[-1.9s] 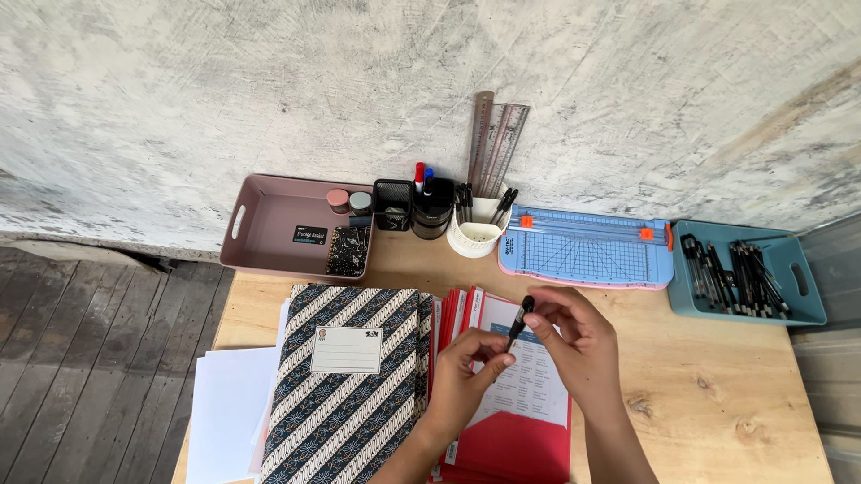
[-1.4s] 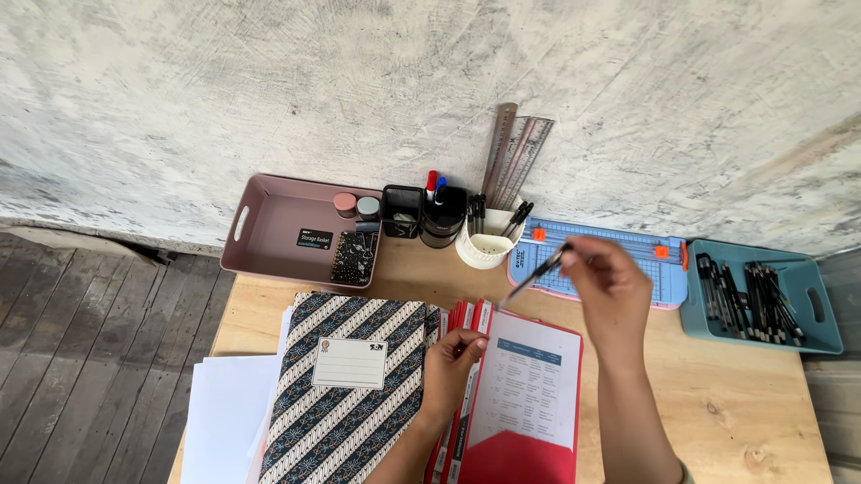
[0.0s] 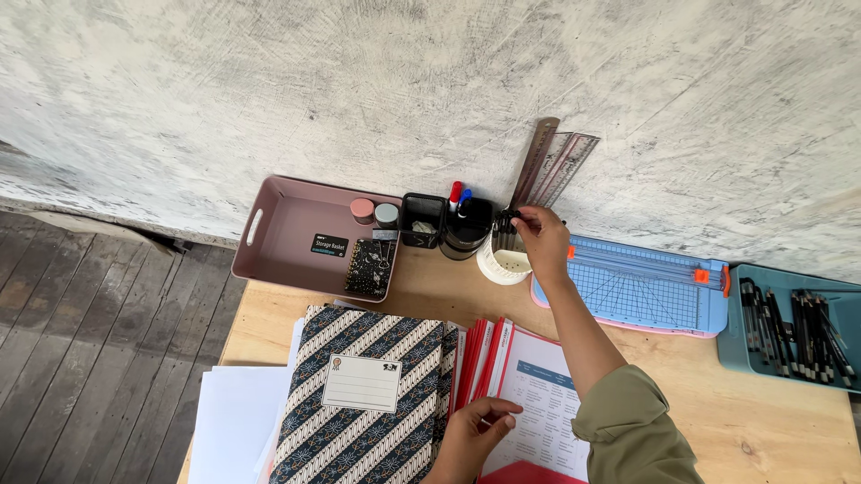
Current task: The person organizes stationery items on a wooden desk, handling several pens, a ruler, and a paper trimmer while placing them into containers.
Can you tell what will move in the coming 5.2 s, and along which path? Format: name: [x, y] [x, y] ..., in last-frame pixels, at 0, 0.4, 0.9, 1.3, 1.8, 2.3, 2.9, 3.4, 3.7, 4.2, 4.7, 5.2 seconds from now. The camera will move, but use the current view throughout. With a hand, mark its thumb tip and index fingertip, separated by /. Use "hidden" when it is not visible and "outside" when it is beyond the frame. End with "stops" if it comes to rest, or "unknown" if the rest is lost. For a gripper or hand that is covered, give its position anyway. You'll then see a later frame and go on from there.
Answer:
black capped pen with clear barrel: hidden hidden hidden hidden hidden hidden hidden [734, 307] [769, 320] [804, 482] outside outside
left hand: [513, 420]/[517, 413] [507, 411]/[512, 403] [504, 412]/[509, 404] [501, 411]/[506, 403] [500, 408]/[506, 401] [642, 410]/[645, 402] [794, 476]/[786, 464] outside [743, 472]/[737, 461] [830, 451]/[821, 432] outside outside/[652, 475]
right hand: [515, 220]/[521, 209] [511, 224]/[519, 208] [506, 214]/[502, 205] [504, 212]/[504, 206] [556, 256]/[558, 251] [659, 405]/[659, 392] [773, 354]/[772, 347] [715, 334]/[715, 331] [748, 341]/[744, 344] outside outside outside

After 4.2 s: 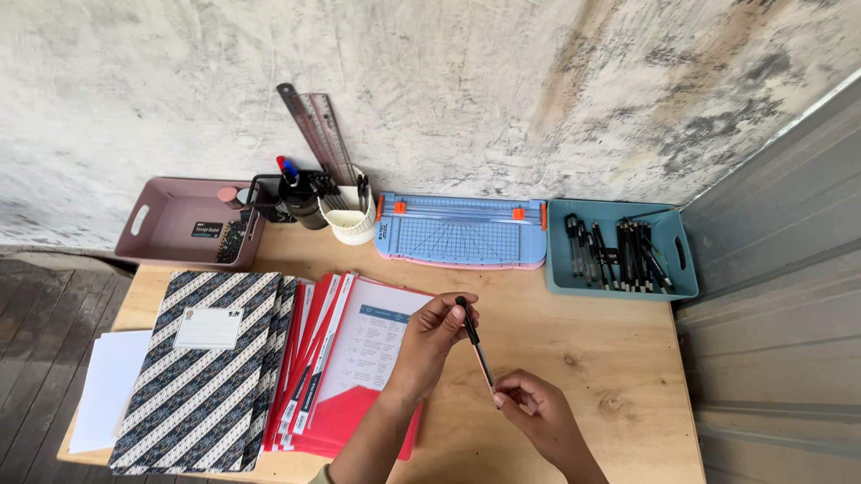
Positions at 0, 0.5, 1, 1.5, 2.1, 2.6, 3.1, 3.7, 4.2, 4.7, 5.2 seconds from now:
black capped pen with clear barrel: [476, 346] [436, 359] [330, 339] [314, 348] [281, 356] [281, 345] [288, 346] [272, 325] [256, 343] [272, 335] [289, 319]
left hand: [461, 308]/[475, 300] [423, 343]/[426, 338] [294, 339]/[291, 332] [272, 376]/[260, 367] [243, 376]/[246, 359] [243, 363]/[239, 353] [250, 358]/[247, 343] [234, 349]/[226, 339] [218, 349]/[209, 339] [225, 327]/[227, 304] [271, 362]/[289, 352]
right hand: [496, 399]/[497, 396] [426, 362]/[436, 347] [386, 347]/[399, 324] [327, 344]/[329, 335] [328, 346]/[326, 339] [322, 342]/[324, 331] [312, 347]/[310, 340] [336, 325]/[338, 324] [264, 350]/[260, 332] [319, 369]/[322, 349] [305, 379]/[300, 373]

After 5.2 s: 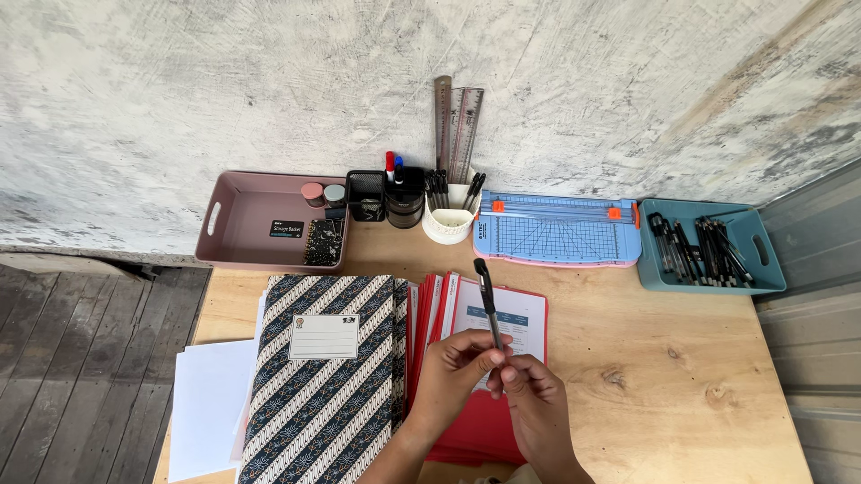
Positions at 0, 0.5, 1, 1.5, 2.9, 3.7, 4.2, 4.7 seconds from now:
black capped pen with clear barrel: [491, 311] [509, 331] [530, 304] [504, 296] [497, 296] [466, 262] [451, 179] [441, 188]
left hand: [499, 355]/[506, 344] [503, 367]/[511, 356] [491, 367]/[495, 356] [483, 355]/[478, 349] [468, 346]/[468, 346] [455, 294]/[454, 285] [436, 315]/[437, 316] [453, 351]/[453, 350]
right hand: [511, 371]/[498, 366] [509, 338]/[503, 328] [532, 306]/[528, 299] [488, 343]/[485, 333] [509, 280]/[508, 262] [480, 245]/[484, 228] [462, 160]/[471, 154] [442, 176]/[449, 168]

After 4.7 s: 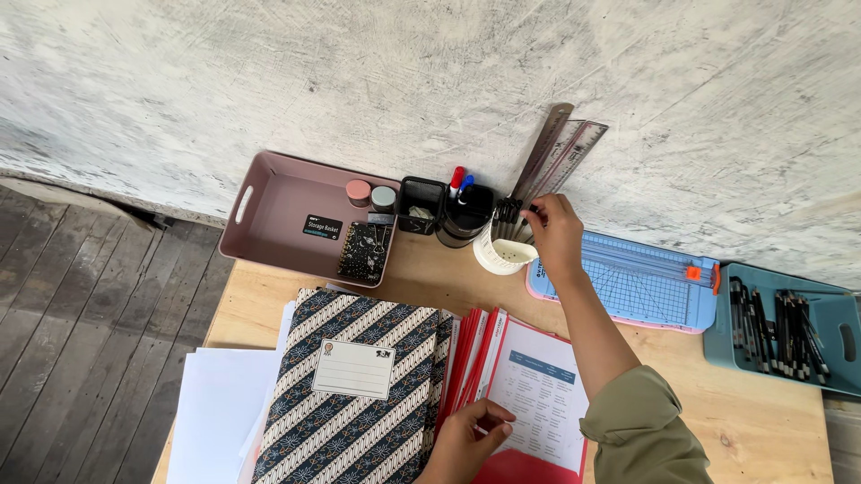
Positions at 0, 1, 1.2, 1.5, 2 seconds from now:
left hand: [509, 429]/[508, 424] [508, 431]/[507, 427] [508, 428]/[508, 426] [543, 443]/[542, 437] [707, 454]/[708, 452]
right hand: [524, 211]/[536, 205] [520, 214]/[530, 196] [537, 229]/[549, 218] [581, 336]/[587, 325] [711, 428]/[714, 420]

